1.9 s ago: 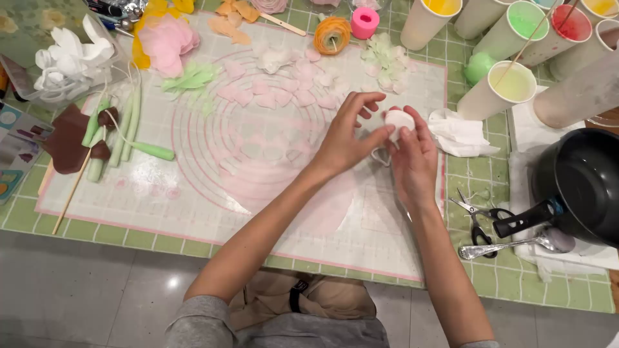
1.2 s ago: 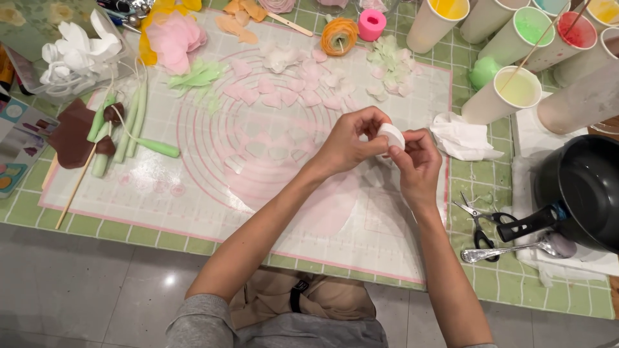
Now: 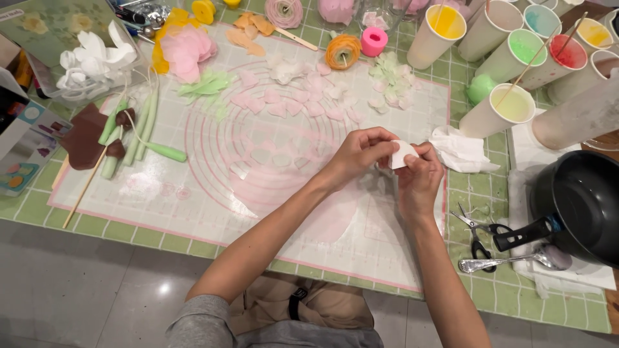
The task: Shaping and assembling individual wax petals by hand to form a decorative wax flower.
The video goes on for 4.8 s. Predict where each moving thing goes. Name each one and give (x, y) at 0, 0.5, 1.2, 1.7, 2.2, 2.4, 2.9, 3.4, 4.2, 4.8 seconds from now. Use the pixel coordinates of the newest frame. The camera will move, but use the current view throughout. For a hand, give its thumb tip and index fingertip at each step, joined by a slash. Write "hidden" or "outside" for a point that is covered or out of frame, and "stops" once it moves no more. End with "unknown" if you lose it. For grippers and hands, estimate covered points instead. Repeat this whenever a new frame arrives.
white petal veiner mold, convex half: (401, 154) (404, 150) (402, 150) (404, 148) (401, 140) (403, 140) (390, 191) (389, 199) stops
white petal veiner mold, concave half: hidden hidden hidden hidden (413, 142) (414, 143) (441, 138) (412, 148) (411, 149) (408, 171)
thin pale pink wax petal: hidden hidden hidden hidden hidden hidden (442, 137) (410, 146) (395, 138) (390, 139)
left hand: (394, 146)/(399, 148) (401, 161)/(397, 150) (397, 157)/(399, 144) (401, 157)/(399, 145) (399, 162)/(401, 128) (401, 161)/(400, 131) (377, 208)/(388, 184) (393, 141)/(396, 124) (385, 134)/(382, 135) (382, 136)/(375, 140)
right hand: (412, 156)/(413, 156) (412, 156)/(410, 157) (412, 155)/(412, 159) (414, 153)/(410, 156) (422, 147)/(417, 141) (421, 147)/(416, 134) (464, 145)/(444, 124) (427, 152)/(411, 134) (429, 147)/(412, 130) (388, 155)/(392, 146)

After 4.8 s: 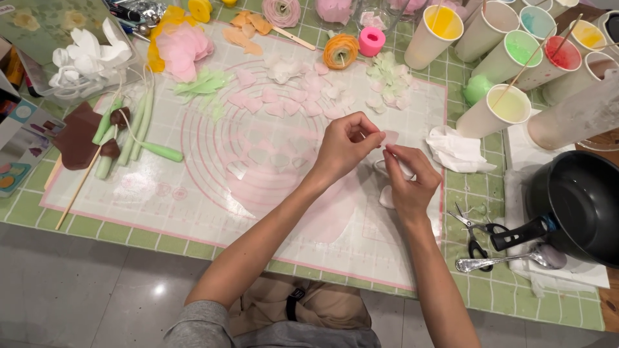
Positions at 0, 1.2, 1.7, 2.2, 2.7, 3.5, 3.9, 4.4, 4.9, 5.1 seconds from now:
white petal veiner mold, concave half: (406, 170) (408, 169) (415, 168) (427, 155) (425, 157) (416, 157) (384, 171) (375, 174) (407, 162) (400, 165)
white petal-shaped outline cutter: (381, 167) (381, 167) (381, 167) (381, 167) (381, 167) (376, 157) (336, 169) (334, 172) (338, 175) (340, 177)
thin pale pink wax petal: (389, 138) (382, 145) (393, 133) (349, 113) hidden hidden (362, 130) stops
left hand: (381, 134)/(373, 138) (384, 134)/(383, 142) (383, 131)/(381, 133) (338, 102)/(333, 101) (369, 125)/(364, 119) (374, 166)/(376, 148) (332, 181)/(338, 160) (333, 185)/(337, 163) (336, 187)/(340, 166) (338, 189)/(341, 168)
right hand: (387, 154)/(391, 145) (387, 153)/(390, 146) (397, 147)/(399, 142) (445, 138)/(430, 133) (443, 139)/(428, 135) (429, 137)/(418, 133) (363, 170)/(361, 163) (354, 174)/(355, 168) (391, 147)/(396, 150) (358, 173)/(356, 169)

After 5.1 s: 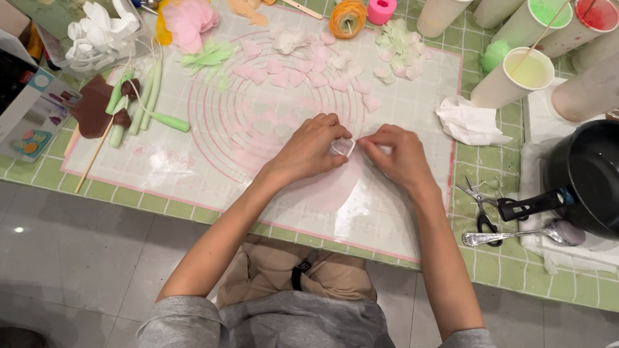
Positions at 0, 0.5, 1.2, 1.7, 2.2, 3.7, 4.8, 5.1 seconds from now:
white petal veiner mold, concave half: (409, 136) (390, 144) (378, 151) hidden hidden hidden (402, 143) (405, 146)
white petal-shaped outline cutter: (343, 147) (347, 148) (344, 148) (348, 150) (350, 150) (353, 150) stops
left hand: (342, 161)/(346, 139) (346, 162)/(352, 140) (338, 155)/(347, 136) (340, 145)/(336, 140) (341, 147)/(339, 139) (341, 150)/(341, 121) (354, 159)/(361, 137) (352, 163)/(359, 141)
right hand: (365, 145)/(363, 141) (367, 143)/(366, 135) (352, 160)/(354, 141) (353, 159)/(356, 148) (355, 158)/(356, 152) (359, 162)/(364, 150) (378, 140)/(375, 128) (380, 140)/(375, 130)

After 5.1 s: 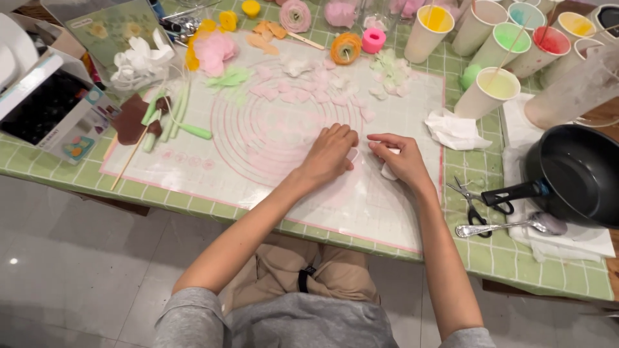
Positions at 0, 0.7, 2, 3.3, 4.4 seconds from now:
white petal veiner mold, concave half: (394, 151) (393, 151) (401, 138) (399, 129) hidden
white petal-shaped outline cutter: (352, 155) (355, 154) (364, 106) (367, 112) (375, 141)
thin pale pink wax petal: hidden hidden (363, 111) (369, 120) (389, 109)
left hand: (349, 167)/(354, 147) (347, 159)/(349, 155) (368, 115)/(371, 114) (371, 113)/(370, 109) (376, 105)/(382, 108)
right hand: (372, 146)/(368, 140) (372, 147)/(367, 140) (379, 135)/(381, 111) (377, 121)/(376, 113) (403, 115)/(394, 117)

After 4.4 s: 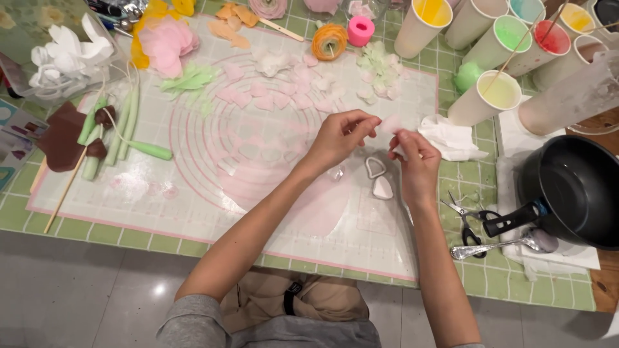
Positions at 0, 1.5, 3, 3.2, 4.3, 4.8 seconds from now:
white petal veiner mold, convex half: (382, 189) (382, 189) (382, 189) (382, 189) (385, 141) (382, 134)
white petal veiner mold, concave half: hidden (401, 135) (376, 139) (376, 139) (391, 132) (388, 133)
thin pale pink wax petal: (389, 127) (384, 133) (370, 145) (369, 147) hidden hidden
left hand: (374, 124)/(381, 125) (377, 134)/(374, 134) (370, 134)/(362, 117) (372, 137)/(365, 132) (387, 154)/(386, 132) (385, 154)/(386, 121)
right hand: (405, 134)/(393, 134) (416, 128)/(392, 125) (378, 140)/(376, 120) (379, 142)/(371, 128) (402, 133)/(386, 121) (390, 136)/(384, 119)

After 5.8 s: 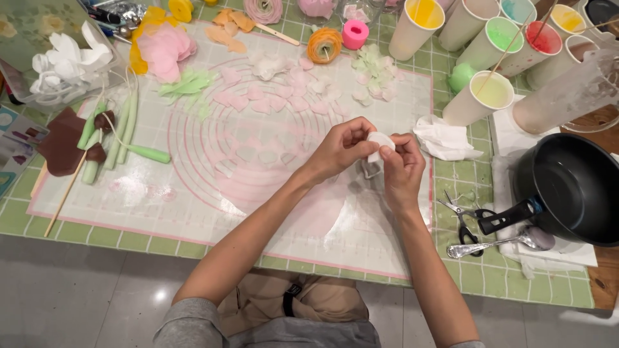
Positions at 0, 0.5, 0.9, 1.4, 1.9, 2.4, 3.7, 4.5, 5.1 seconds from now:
white petal veiner mold, convex half: (380, 143) (385, 141) (386, 144) (386, 144) (394, 142) (387, 126) (375, 191) stops
white petal veiner mold, concave half: hidden hidden hidden hidden hidden (398, 136) (392, 134) (416, 149) (411, 149)
left hand: (376, 146)/(375, 143) (384, 154)/(379, 142) (384, 149)/(377, 144) (382, 156)/(379, 144) (389, 162)/(382, 111) (383, 144)/(382, 119) (356, 115)/(354, 111) (341, 111)/(342, 101) (372, 182)/(375, 166)
right hand: (386, 148)/(388, 144) (396, 145)/(393, 145) (395, 147)/(392, 147) (395, 147)/(394, 147) (403, 143)/(403, 145) (413, 135)/(399, 123) (409, 134)/(393, 120) (430, 141)/(420, 128) (425, 138)/(416, 127)

